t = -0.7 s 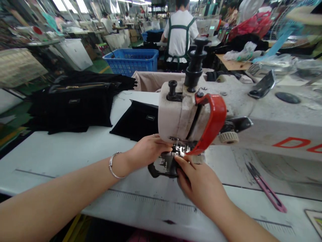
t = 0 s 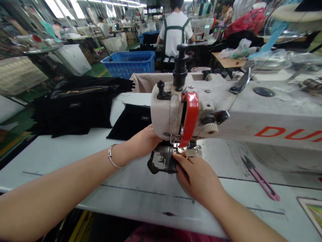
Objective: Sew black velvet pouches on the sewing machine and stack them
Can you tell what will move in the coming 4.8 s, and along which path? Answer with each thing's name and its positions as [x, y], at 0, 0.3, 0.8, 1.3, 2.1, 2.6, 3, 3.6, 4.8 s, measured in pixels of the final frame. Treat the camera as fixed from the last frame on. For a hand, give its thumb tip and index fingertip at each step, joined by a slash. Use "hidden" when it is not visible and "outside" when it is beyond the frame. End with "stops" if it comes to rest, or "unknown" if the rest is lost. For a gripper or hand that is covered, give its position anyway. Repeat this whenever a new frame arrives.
black velvet pouch: [135, 124] [124, 162] [124, 161] [145, 200] [140, 188] [138, 183] [139, 190] [138, 202] [138, 194]
left hand: [164, 138]/[171, 139] [159, 153]/[167, 141] [158, 153]/[166, 142] [165, 172]/[171, 154] outside/[167, 197] [124, 227]/[141, 202] [126, 232]/[154, 213] outside [160, 231]/[175, 209]
right hand: [181, 167]/[173, 157] [181, 168]/[173, 159] [180, 167]/[174, 159] [178, 172]/[170, 164] outside [167, 199]/[170, 178] [158, 219]/[159, 215] outside outside

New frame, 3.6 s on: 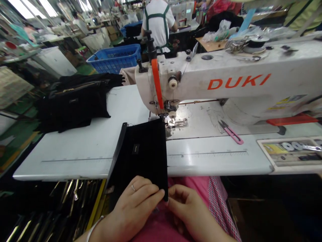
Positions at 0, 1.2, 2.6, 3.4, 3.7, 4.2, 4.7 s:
black velvet pouch: [141, 161] [140, 156] [142, 123] [141, 107] [140, 107] [135, 116] [131, 124]
left hand: [156, 199]/[166, 195] [160, 177]/[169, 161] [156, 147]/[165, 146] [160, 124]/[162, 126] [160, 124]/[163, 124] [156, 135]/[162, 132] [158, 137]/[164, 133]
right hand: [163, 197]/[167, 204] [171, 195]/[165, 198] [169, 152]/[162, 146] [170, 137]/[163, 129] [170, 136]/[164, 130] [169, 135]/[164, 132] [169, 136]/[163, 133]

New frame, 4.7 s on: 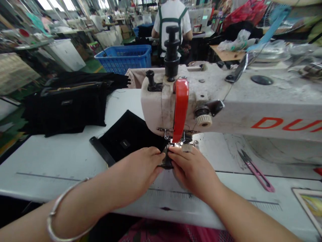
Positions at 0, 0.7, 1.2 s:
black velvet pouch: [130, 141] [131, 180] [136, 177]
left hand: [162, 163]/[169, 157] [162, 161]/[170, 152] [153, 165]/[159, 151]
right hand: [175, 162]/[168, 156] [173, 165]/[171, 169] [177, 165]/[169, 160]

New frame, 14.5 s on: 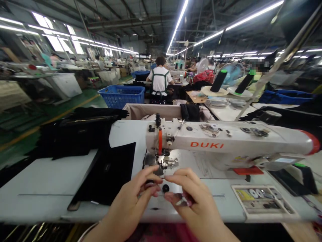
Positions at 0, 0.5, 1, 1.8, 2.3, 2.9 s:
pink thread snips: [184, 200] [172, 205] hidden hidden hidden hidden
metal bobbin case: [150, 185] [155, 195] [169, 198] [190, 202] [185, 192] [154, 202]
black thread bobbin: [166, 189] [166, 189] [166, 189] [163, 190] [155, 189] [153, 201]
left hand: [153, 188]/[158, 170] [151, 199]/[159, 168] [164, 196]/[168, 180] [167, 192]/[164, 184] [158, 189]/[157, 184] [153, 197]/[156, 195]
right hand: [171, 192]/[169, 179] [163, 201]/[154, 189] unknown

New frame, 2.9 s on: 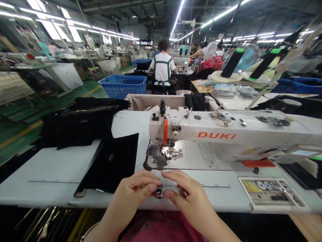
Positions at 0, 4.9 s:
left hand: [158, 187]/[161, 186] [134, 158]/[134, 160]

